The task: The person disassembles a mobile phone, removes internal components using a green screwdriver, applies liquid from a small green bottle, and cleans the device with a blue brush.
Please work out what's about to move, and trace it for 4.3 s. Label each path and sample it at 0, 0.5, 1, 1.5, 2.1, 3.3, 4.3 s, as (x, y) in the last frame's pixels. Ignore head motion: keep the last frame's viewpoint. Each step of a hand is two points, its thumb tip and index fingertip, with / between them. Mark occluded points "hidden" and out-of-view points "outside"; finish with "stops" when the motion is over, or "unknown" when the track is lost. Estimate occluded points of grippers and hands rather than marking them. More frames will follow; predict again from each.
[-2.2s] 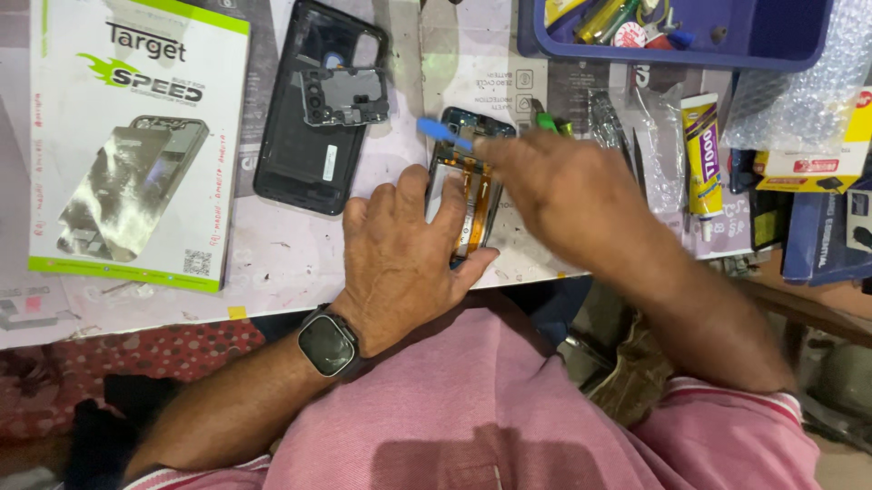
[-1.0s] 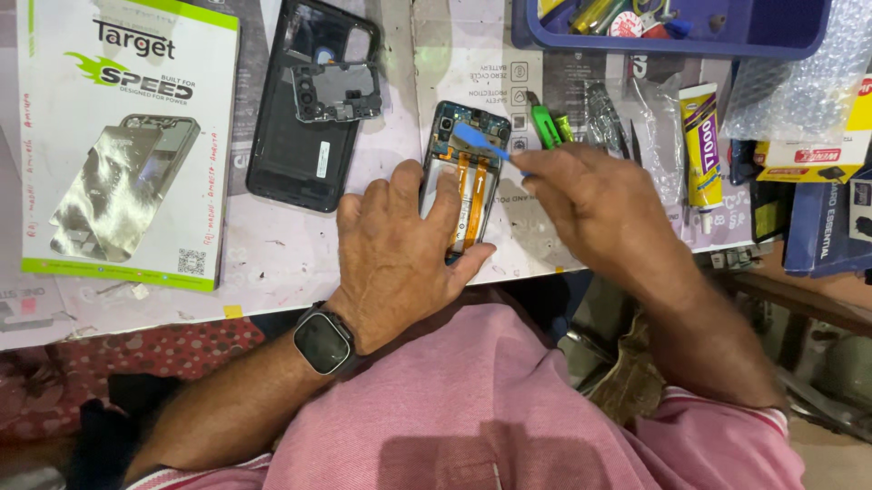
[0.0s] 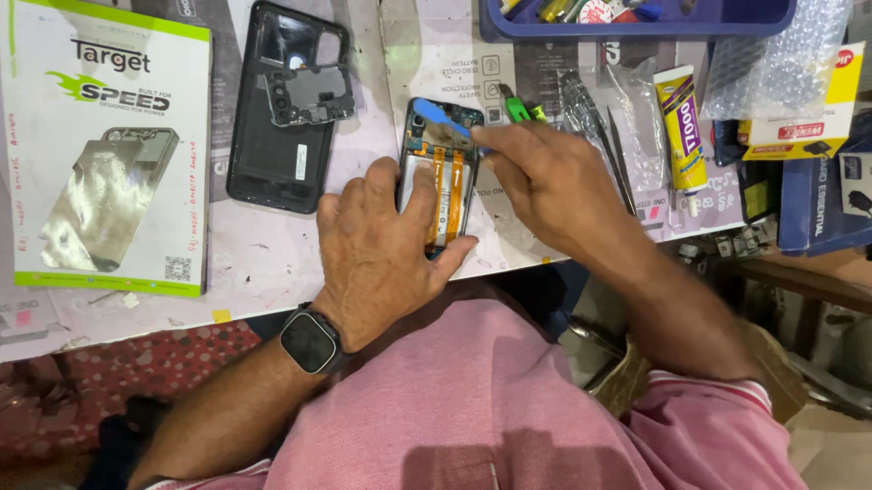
blue toothbrush: (473, 137) (506, 136) (514, 172) (521, 223) (527, 273) (516, 270) (502, 288)
opened phone with exposed battery and circuit board: (437, 177) (435, 176) (436, 184) (440, 203) (451, 198) (457, 187) (457, 178)
left hand: (467, 248)/(426, 170) (467, 246)/(425, 169) (455, 266)/(424, 170) (428, 288)/(423, 209) (403, 232)/(476, 200) (447, 253)/(482, 206) (449, 254)/(485, 202)
right hand: (495, 169)/(483, 141) (523, 171)/(518, 140) (527, 199)/(522, 172) (534, 251)/(524, 227) (545, 293)/(540, 269) (530, 292)/(523, 268) (522, 304)/(516, 278)

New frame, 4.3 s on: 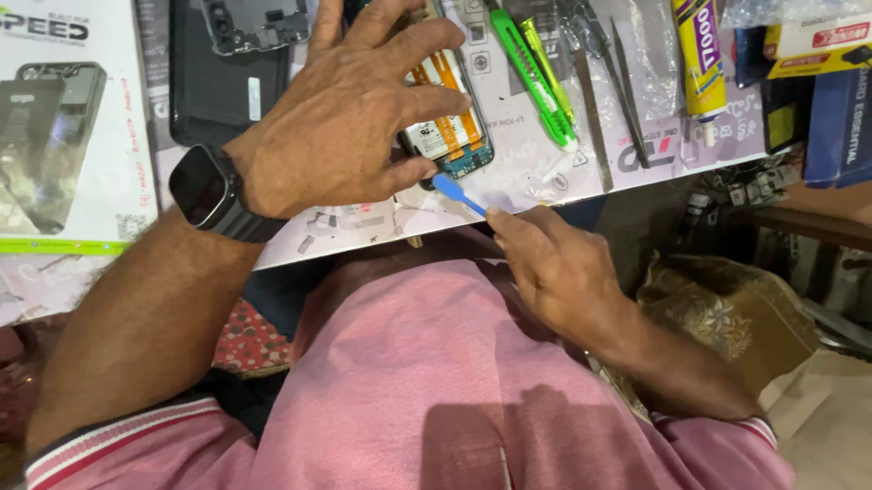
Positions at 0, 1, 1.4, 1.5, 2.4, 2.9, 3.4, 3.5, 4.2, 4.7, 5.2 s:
blue toothbrush: (488, 215) (525, 189) (503, 209) (526, 192) (516, 200) (524, 190) (543, 186) (553, 178) (463, 205) (461, 187) (446, 176)
opened phone with exposed battery and circuit board: (431, 84) (428, 85) (427, 85) (428, 85) (428, 83) (427, 83) (418, 80) (422, 88) (374, 101) (397, 92) (396, 76)
left hand: (426, 176)/(463, 112) (426, 175)/(464, 111) (428, 176)/(465, 111) (428, 176)/(465, 111) (429, 176)/(465, 109) (428, 176)/(465, 113) (491, 176)/(470, 72) (503, 179)/(471, 78) (418, 202)/(321, 102) (417, 198)/(317, 91) (409, 193)/(290, 93)
right hand: (510, 233)/(503, 203) (528, 221)/(524, 191) (525, 230)/(520, 197) (525, 228)/(522, 196) (527, 227)/(522, 197) (532, 218)/(531, 192) (552, 208)/(555, 178) (554, 208)/(555, 178) (490, 230)/(474, 201) (490, 207)/(462, 180) (480, 198)/(445, 166)

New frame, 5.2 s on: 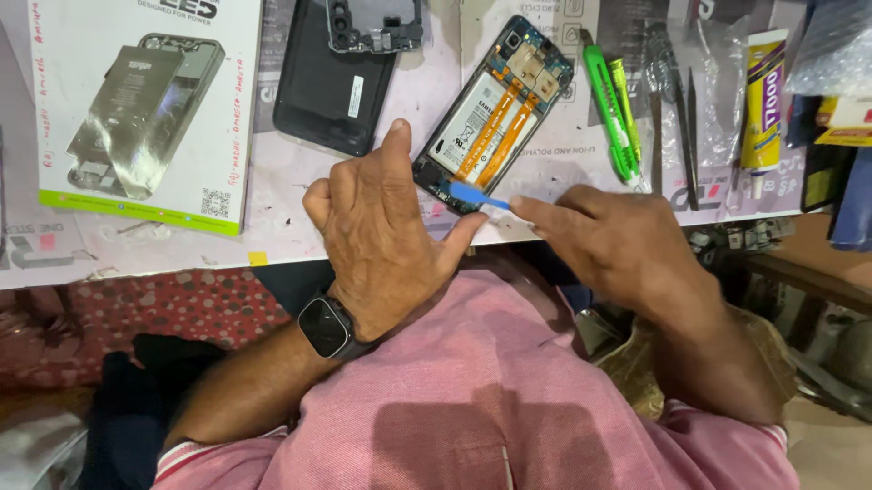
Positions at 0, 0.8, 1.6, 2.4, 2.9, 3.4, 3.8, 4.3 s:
blue toothbrush: (512, 207) (489, 189) (493, 162) (535, 88) (542, 65) (544, 40) (559, 61) (554, 111)
left hand: (478, 220)/(399, 123) (481, 208)/(411, 108) (478, 212)/(387, 115) (476, 214)/(415, 125) (476, 214)/(423, 146) stops
right hand: (542, 231)/(514, 198) (535, 215)/(506, 184) (519, 199)/(491, 166) (568, 121)/(544, 78) (569, 98)/(552, 51) (564, 83)/(542, 46) (574, 98)/(563, 50) (580, 131)/(573, 93)

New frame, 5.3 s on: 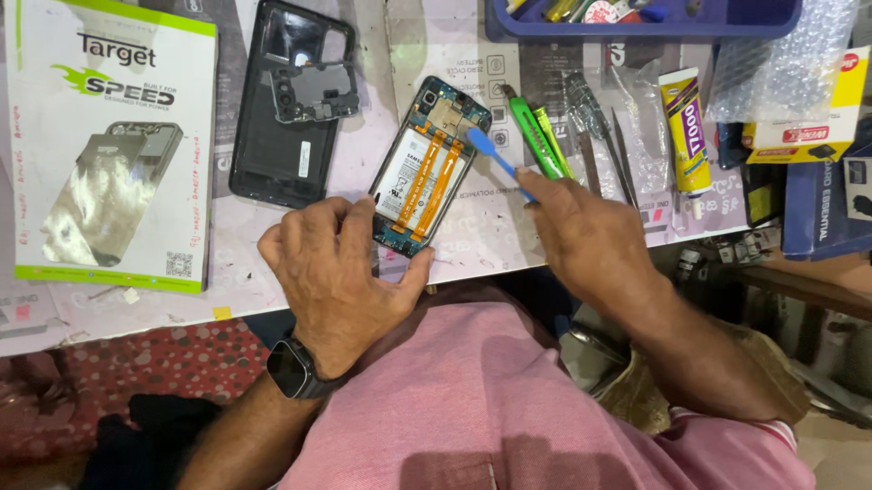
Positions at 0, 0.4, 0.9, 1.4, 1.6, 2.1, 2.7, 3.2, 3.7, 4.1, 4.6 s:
blue toothbrush: (519, 178) (515, 141) (517, 148) (466, 140) (498, 165) (501, 153) (509, 165) (636, 118) stops
green utility knife: (538, 143) (538, 143) (538, 143) (538, 143) (538, 143) (538, 143) (538, 143) (538, 143) (538, 143) (544, 142) (523, 172)
left hand: (429, 254)/(372, 201) (425, 255)/(369, 203) (424, 250)/(368, 199) (425, 255)/(369, 203) (422, 253)/(367, 201) (424, 252)/(368, 200) (423, 248)/(367, 197) (429, 250)/(371, 190) (438, 257)/(374, 191) (433, 255)/(376, 190) (454, 256)/(410, 170)
right hand: (539, 213)/(531, 171) (528, 183)/(523, 141) (525, 184)/(521, 141) (492, 186)/(485, 146) (513, 200)/(500, 157) (524, 198)/(514, 156) (523, 203)/(516, 161) (634, 156)/(645, 117) (577, 187)/(582, 169) (547, 168)/(560, 144) (524, 199)/(540, 181)

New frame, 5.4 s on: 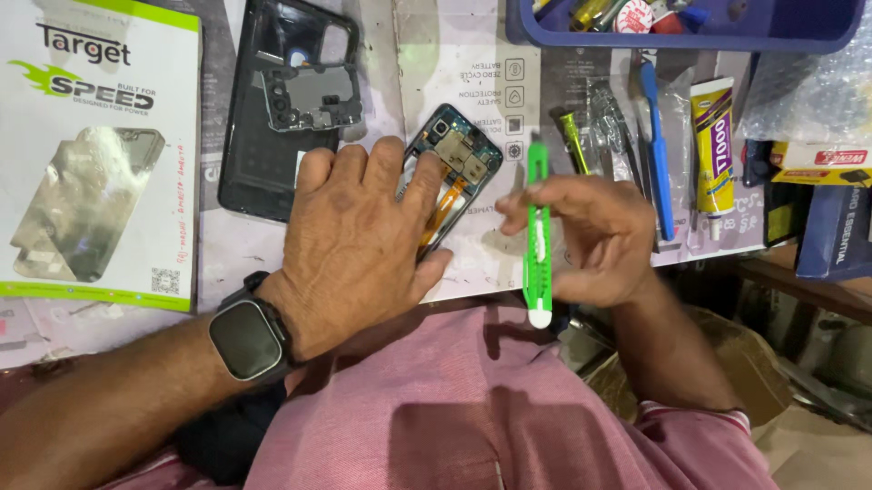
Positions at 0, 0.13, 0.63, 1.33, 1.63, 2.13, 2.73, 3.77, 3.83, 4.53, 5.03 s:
opened phone with exposed battery and circuit board: (431, 191) (429, 190) (433, 187) (422, 205) (420, 223) (417, 228) (415, 226) (410, 210) stops
green utility knife: (538, 231) (530, 231) (553, 237) (605, 220) (592, 266) (560, 294) (609, 282) (566, 225) (565, 221) (550, 227) (551, 231)
left hand: (440, 256)/(424, 158) (441, 255)/(428, 159) (445, 249)/(425, 149) (408, 248)/(442, 168) (405, 272)/(450, 191) (411, 278)/(452, 195) (410, 276)/(451, 195) (415, 256)/(440, 170) (415, 255)/(439, 167) (410, 248)/(438, 170) (406, 250)/(439, 170)
right hand: (544, 274)/(535, 186) (516, 294)/(528, 190) (526, 224)/(534, 197) (580, 221)/(568, 194) (549, 262)/(557, 241) (525, 283)/(535, 268) (574, 283)/(583, 268) (569, 239)/(565, 216) (573, 237)/(564, 211) (547, 233)/(555, 216) (547, 232)/(557, 218)

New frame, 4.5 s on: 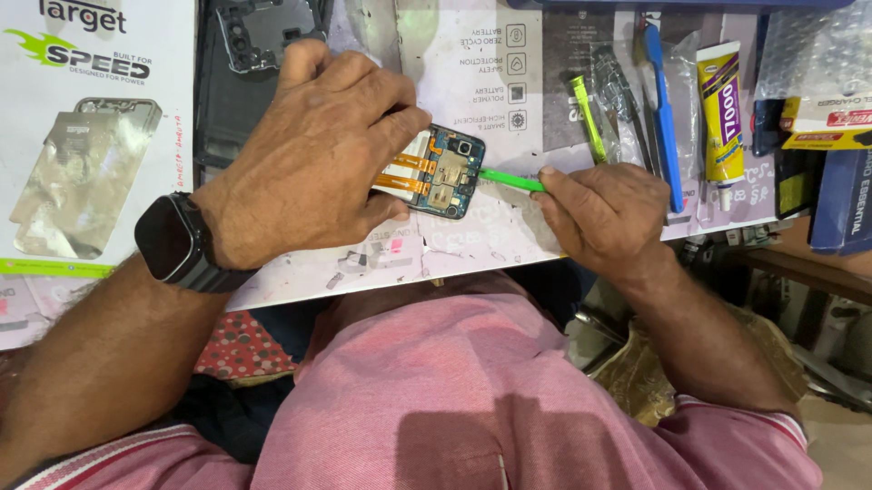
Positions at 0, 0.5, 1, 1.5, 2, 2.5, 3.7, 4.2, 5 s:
right hand: (542, 193)/(549, 172) (541, 192)/(550, 175) (542, 193)/(551, 177) (544, 193)/(556, 180) (539, 194)/(550, 178) (536, 194)/(547, 177) (535, 194)/(549, 179) (497, 172)/(510, 146) (531, 188)/(544, 170)

